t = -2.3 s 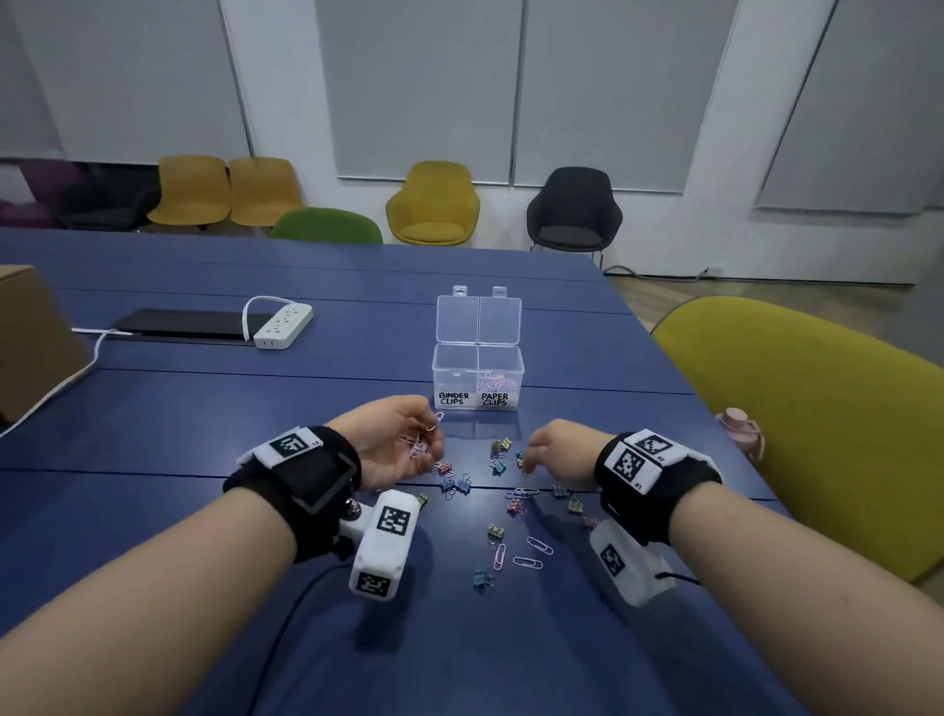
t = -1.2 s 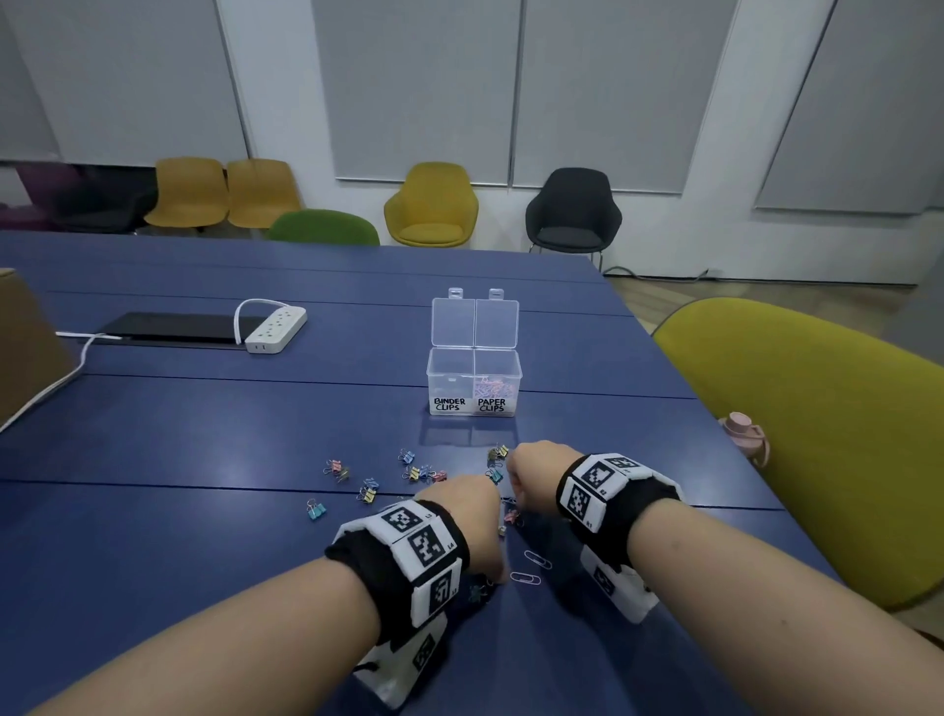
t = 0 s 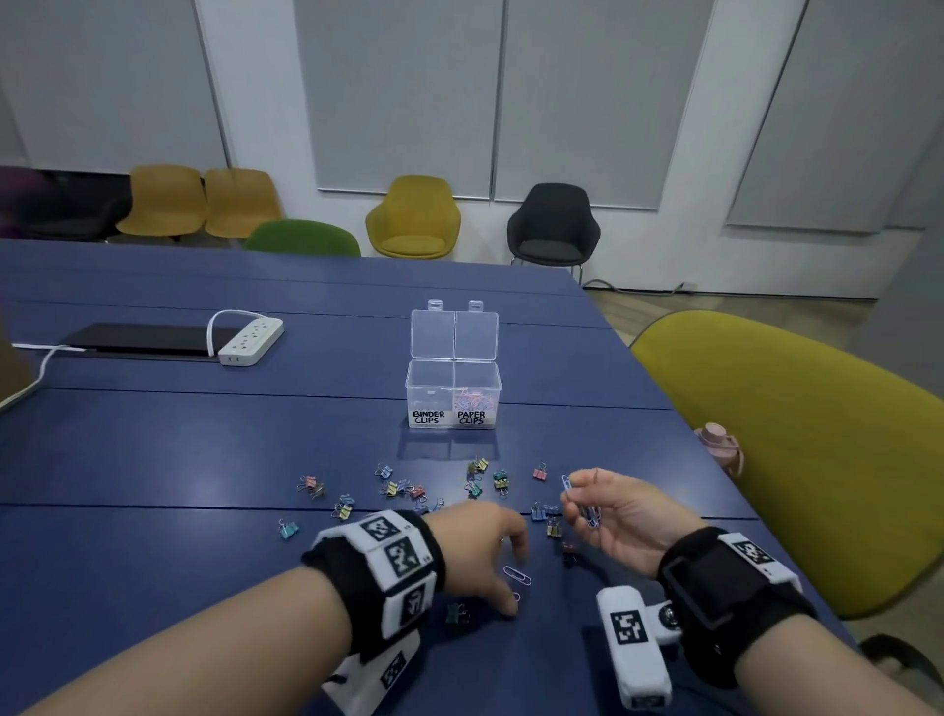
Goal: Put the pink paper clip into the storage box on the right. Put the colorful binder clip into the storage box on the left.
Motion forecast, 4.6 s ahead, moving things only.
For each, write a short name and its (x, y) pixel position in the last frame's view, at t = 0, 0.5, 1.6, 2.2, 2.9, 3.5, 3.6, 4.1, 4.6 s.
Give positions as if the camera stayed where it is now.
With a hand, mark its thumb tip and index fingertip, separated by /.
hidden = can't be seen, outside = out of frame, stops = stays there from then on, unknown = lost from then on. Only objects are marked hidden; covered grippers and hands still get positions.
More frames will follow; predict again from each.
small bunch of paper clips: (584, 506) (605, 504) hidden hidden hidden hidden hidden hidden hidden
left hand: (518, 607)/(523, 559) (509, 585)/(480, 587) (498, 562)/(494, 550) (478, 447)/(469, 443) (464, 309)/(490, 336) (323, 495)/(328, 452) (311, 530)/(324, 478) (322, 508)/(322, 496) (325, 501)/(314, 493)
right hand: (566, 495)/(569, 480) (610, 516)/(583, 493) (566, 479)/(555, 493) (493, 332)/(471, 328) (573, 392)/(563, 388) (579, 520)/(581, 481) (570, 518)/(571, 484) (543, 509)/(542, 491) (568, 500)/(574, 507)

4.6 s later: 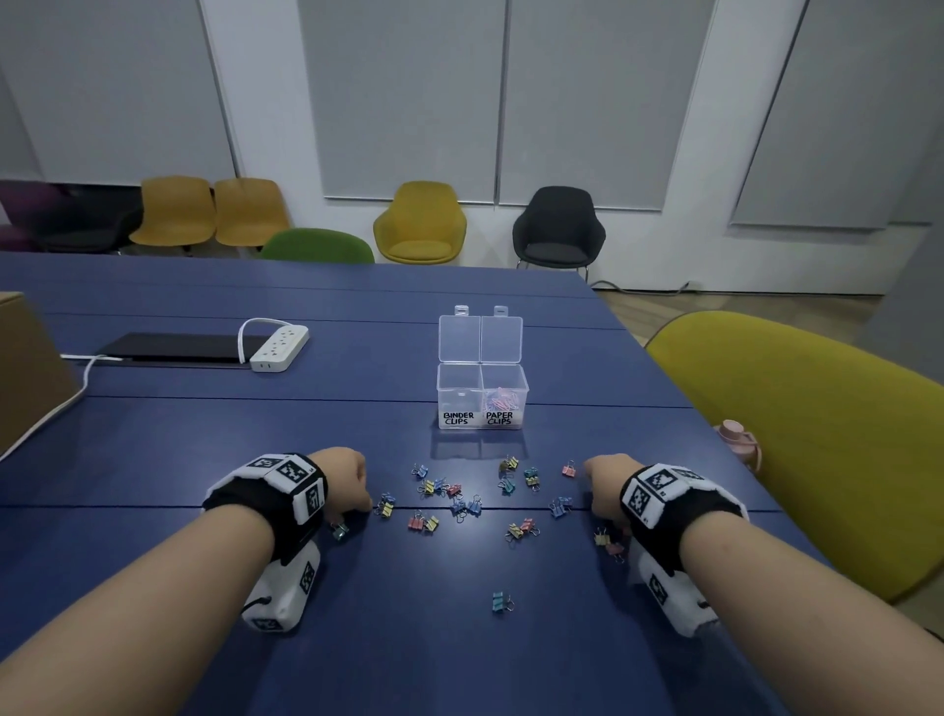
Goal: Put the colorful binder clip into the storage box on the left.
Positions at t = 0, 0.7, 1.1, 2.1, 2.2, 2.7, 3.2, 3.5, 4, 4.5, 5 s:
yellow binder clip: (386, 509) (386, 509) (386, 509) (386, 509) (386, 509) (386, 509) hidden hidden hidden hidden (379, 478)
yellow binder clip: (602, 539) (602, 539) (602, 539) (602, 539) (602, 539) (602, 539) hidden hidden hidden hidden (588, 498)
left hand: (367, 500)/(357, 492) (361, 529)/(339, 517) (349, 467)/(350, 485) (472, 343)/(475, 346) (466, 330)/(470, 342) (417, 426)/(410, 420) (397, 538)/(400, 485) (394, 510)/(406, 493) (389, 499)/(399, 494) (400, 484)/(401, 491) (408, 452)/(408, 455)
right hand: (599, 496)/(605, 501) (561, 504)/(559, 496) (563, 476)/(569, 482) (492, 371)/(485, 368) (474, 347)/(469, 352) (514, 388)/(514, 390) (587, 569)/(590, 508) (556, 531)/(557, 495) (562, 516)/(556, 503) (567, 503)/(559, 501) (560, 466)/(567, 478)

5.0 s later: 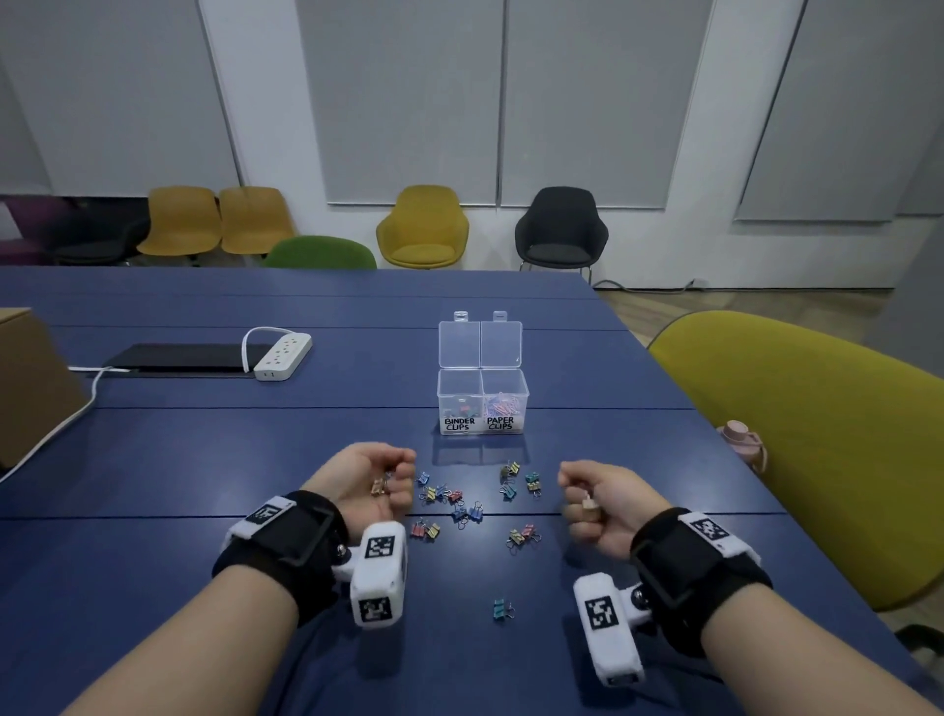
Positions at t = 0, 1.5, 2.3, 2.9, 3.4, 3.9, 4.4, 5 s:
left hand: (408, 459)/(407, 463) (424, 517)/(419, 517) (436, 389)/(438, 396) (454, 393)/(452, 397) (518, 599)/(541, 598) (411, 506)/(406, 478) (444, 509)/(448, 482) (429, 500)/(426, 488)
right hand: (559, 471)/(566, 483) (491, 540)/(505, 522) (525, 432)/(534, 435) (470, 356)/(462, 354) (569, 484)/(572, 454) (521, 505)/(503, 462) (510, 498)/(503, 474) (538, 493)/(531, 496)

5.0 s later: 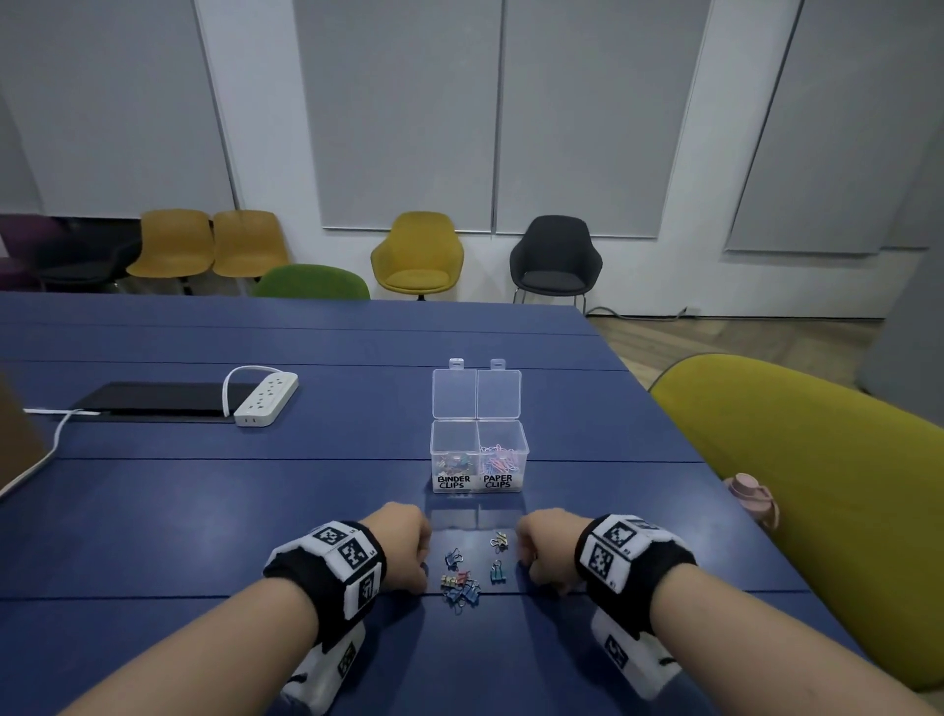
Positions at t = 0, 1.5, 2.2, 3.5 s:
blue binder clip: hidden hidden (407, 564) (423, 418)
left hand: (419, 577)/(417, 565) (419, 577)/(426, 569) (424, 547)/(428, 541) (413, 413)/(417, 411)
right hand: (540, 569)/(533, 571) (449, 607)/(460, 558) (499, 572)/(496, 570) (453, 541)/(464, 527)

